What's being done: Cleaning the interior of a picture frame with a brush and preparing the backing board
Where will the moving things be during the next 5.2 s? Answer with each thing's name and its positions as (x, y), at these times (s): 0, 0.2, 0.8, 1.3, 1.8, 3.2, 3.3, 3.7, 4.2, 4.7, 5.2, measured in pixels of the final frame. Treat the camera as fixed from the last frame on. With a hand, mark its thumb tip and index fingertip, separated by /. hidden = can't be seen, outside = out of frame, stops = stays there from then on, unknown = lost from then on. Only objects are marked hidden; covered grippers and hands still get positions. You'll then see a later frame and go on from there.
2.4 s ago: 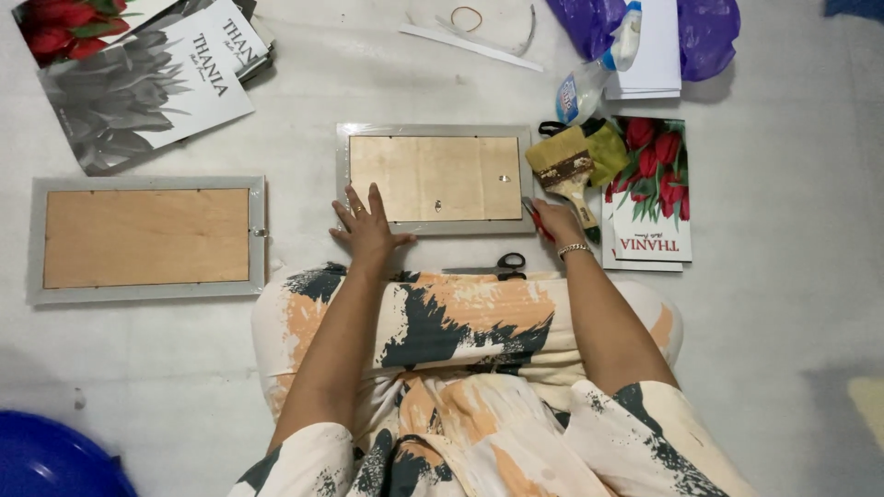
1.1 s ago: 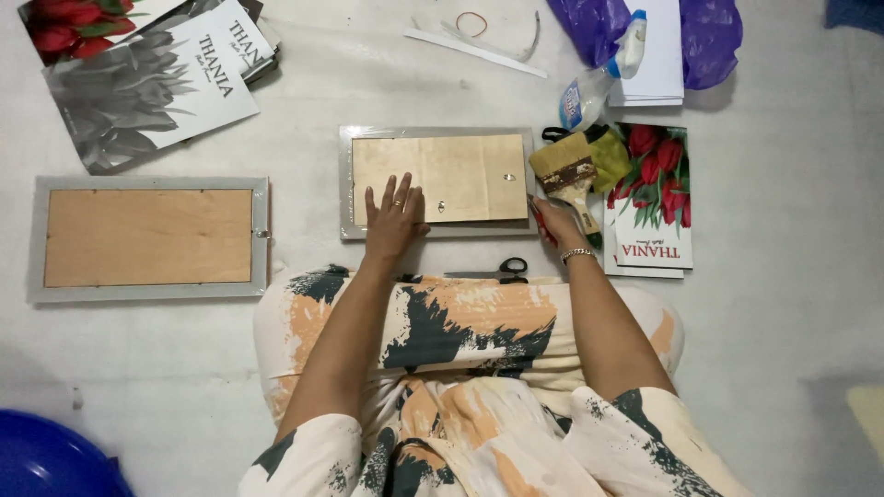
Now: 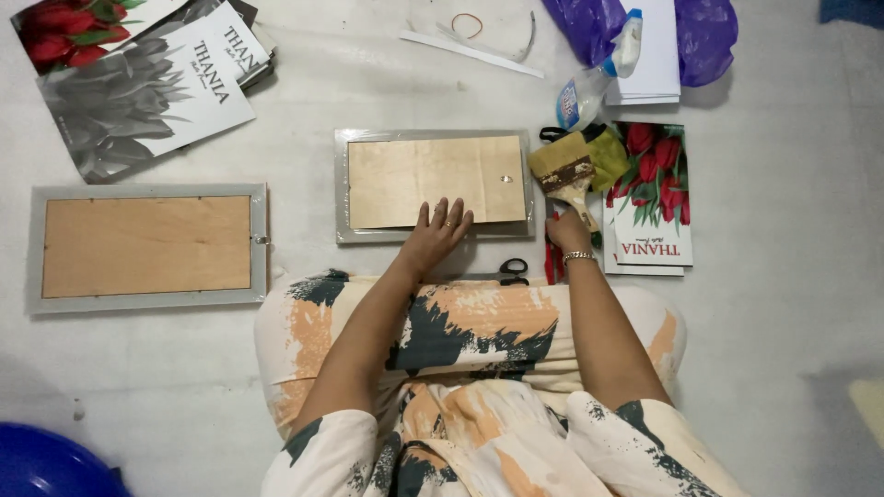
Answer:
light wooden backing board: (437, 181) (437, 182) (447, 169) (376, 121) (285, 98) (274, 100) stops
wide paintbrush: (568, 175) (568, 175) (568, 175) (568, 175) (568, 175) (568, 175) (568, 175) (568, 175) (578, 180) (758, 159) (561, 152)
clear plastic wrap piece: hidden hidden hidden (505, 181) (467, 179) (568, 169) (584, 173) (608, 174) (591, 157) stops
left hand: (456, 221)/(470, 210) (456, 222)/(471, 210) (367, 188)/(351, 177) (321, 194)/(322, 185) (294, 171)/(289, 166) (345, 219)/(327, 195) (345, 219)/(327, 195) (346, 218)/(328, 195) (349, 217)/(332, 194) (339, 215)/(330, 194) (353, 214)/(332, 193)
right hand: (549, 223)/(559, 226) (554, 200)/(560, 196) (539, 181)/(535, 181) (555, 168)/(535, 175) (532, 182)/(526, 183) (587, 179)/(595, 175) (594, 193)/(597, 189) (618, 226)/(620, 229) (602, 224)/(615, 227) (784, 149)/(811, 166) (621, 182)/(610, 185)

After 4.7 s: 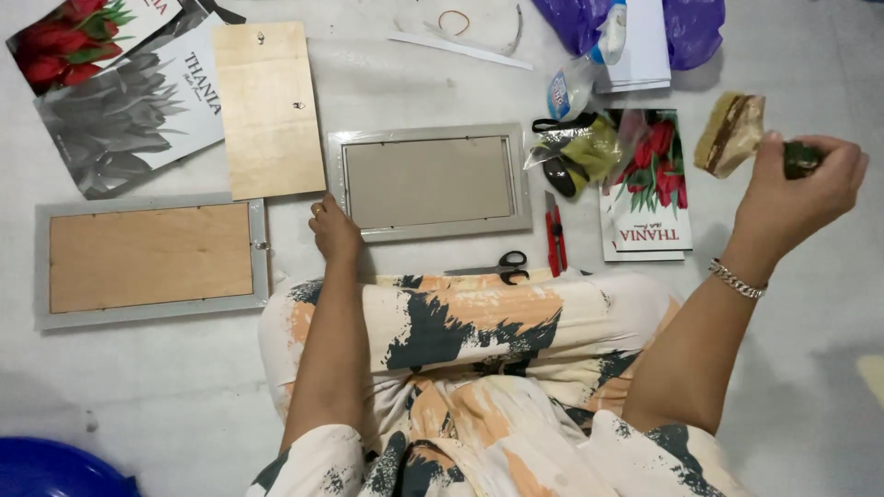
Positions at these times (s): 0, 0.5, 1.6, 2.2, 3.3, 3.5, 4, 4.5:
wide paintbrush: (753, 142) (557, 146) (478, 84) (464, 81) stops
yellow and black cloth: (577, 150) (577, 150) (577, 150) (571, 145) (575, 100) (545, 49) (520, 81) (520, 81)
clear plastic wrap piece: (583, 146) (583, 146) (583, 146) (583, 146) (583, 146) (583, 146) (489, 179) (587, 166)
right hand: (781, 131)/(809, 146) (619, 173)/(609, 176) (533, 98)/(531, 101) (571, 161)/(572, 154) (596, 110)/(600, 80) (572, 62)/(577, 12) (480, 177)/(497, 147) (617, 164)/(615, 155)

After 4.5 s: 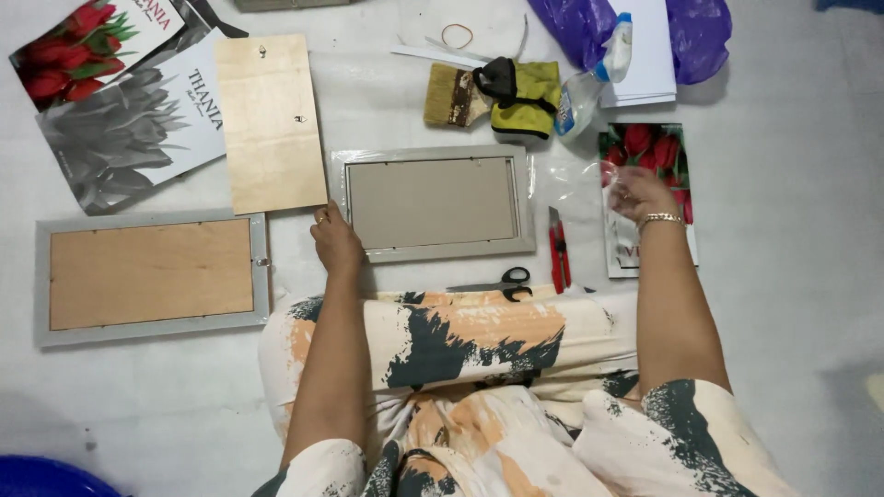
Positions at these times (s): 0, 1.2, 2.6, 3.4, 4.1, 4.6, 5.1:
tulip print insert card with grey back: (432, 203) (432, 203) (442, 196) (727, 138) (651, 204) stops
clear plastic wrap piece: (587, 182) (573, 213) (573, 213) (573, 213) (573, 213) (573, 213) (551, 191)
left hand: (349, 228)/(330, 202) (349, 245)/(343, 223) stops
right hand: (618, 180)/(616, 171) (517, 237)/(506, 228) (518, 216)/(521, 206) (714, 237)/(724, 240) (695, 270)/(687, 265) (687, 254)/(681, 248) (545, 208)/(571, 185)

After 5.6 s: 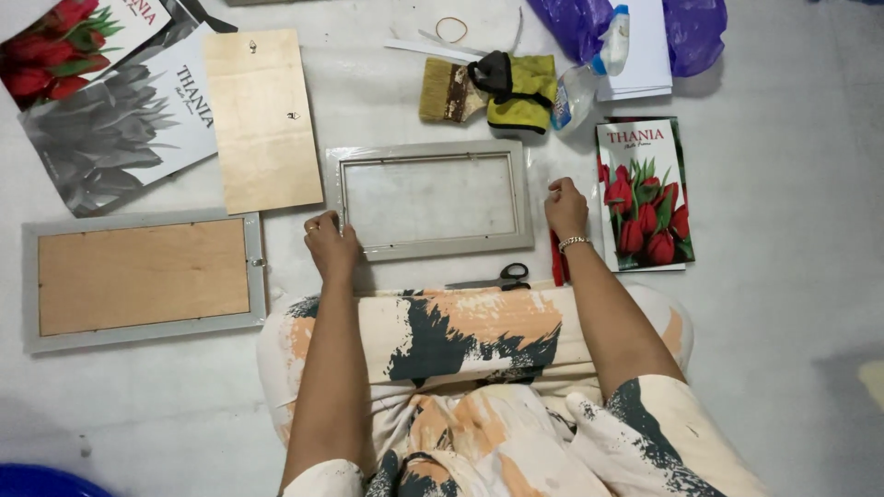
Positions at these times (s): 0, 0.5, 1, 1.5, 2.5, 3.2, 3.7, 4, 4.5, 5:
wide paintbrush: (456, 92) (456, 92) (461, 97) (501, 140) (440, 199) (359, 205) (400, 193) (344, 207) (511, 210) (509, 199)
left hand: (350, 229)/(336, 216) (347, 223)/(334, 209) (345, 219)/(333, 203) (344, 220)/(330, 205) (320, 219)/(292, 220) (310, 217)/(294, 219) (311, 214)/(293, 217) stops
right hand: (554, 198)/(553, 192) (481, 135)/(473, 122) (501, 106)/(502, 99) (513, 128)/(524, 98) (427, 210)/(435, 195) (363, 198)/(365, 192) (397, 193)/(398, 186) (349, 211)/(349, 200) (509, 189)/(520, 193) (503, 171)/(519, 184)

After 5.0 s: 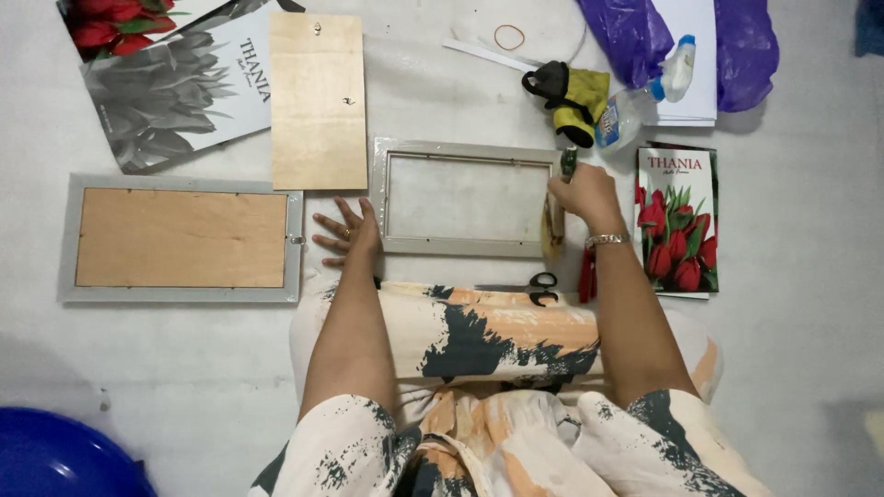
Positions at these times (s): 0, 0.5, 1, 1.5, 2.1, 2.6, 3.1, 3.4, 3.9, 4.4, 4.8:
wide paintbrush: (557, 210) (530, 208) (507, 190) (470, 148) (419, 159) (412, 193) (410, 186) (414, 160) (410, 140) (414, 211) (410, 124)
right hand: (555, 182)/(569, 197) (538, 201)/(538, 202) (527, 186)/(524, 175) (474, 158)/(470, 141) (428, 168)/(423, 154) (409, 180)/(418, 177) (407, 159)/(418, 161) (421, 138)/(432, 151) (414, 128)/(424, 134) (423, 180)/(427, 193) (418, 120)/(419, 118)

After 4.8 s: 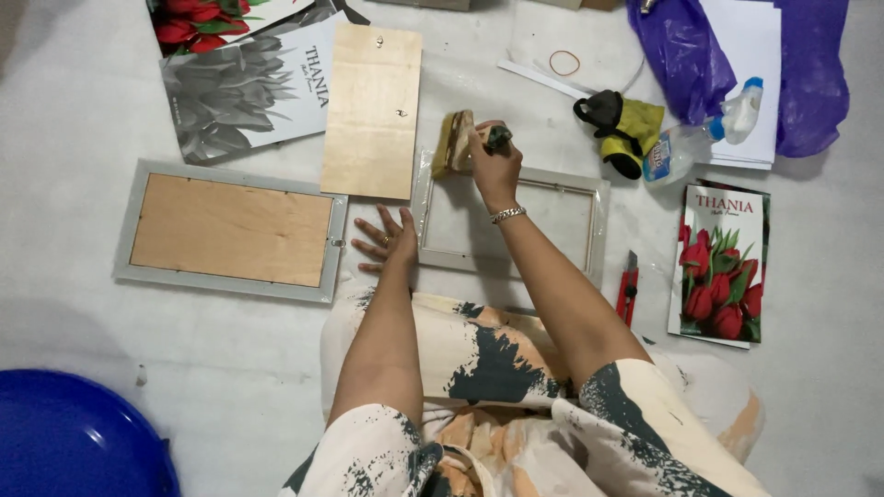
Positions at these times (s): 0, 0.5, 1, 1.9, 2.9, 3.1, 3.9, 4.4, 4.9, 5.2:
wide paintbrush: (464, 142) (476, 161) (559, 199) (448, 207) (478, 239) (439, 207) (503, 240) (563, 239) (584, 216) (569, 240)
right hand: (473, 139)/(473, 136) (485, 167)/(484, 155) (561, 207)/(552, 190) (454, 199)/(458, 191) (471, 236)/(474, 229) (443, 200)/(447, 196) (516, 227)/(513, 226) (572, 232)/(574, 226) (603, 209)/(600, 203) (591, 237)/(586, 225)

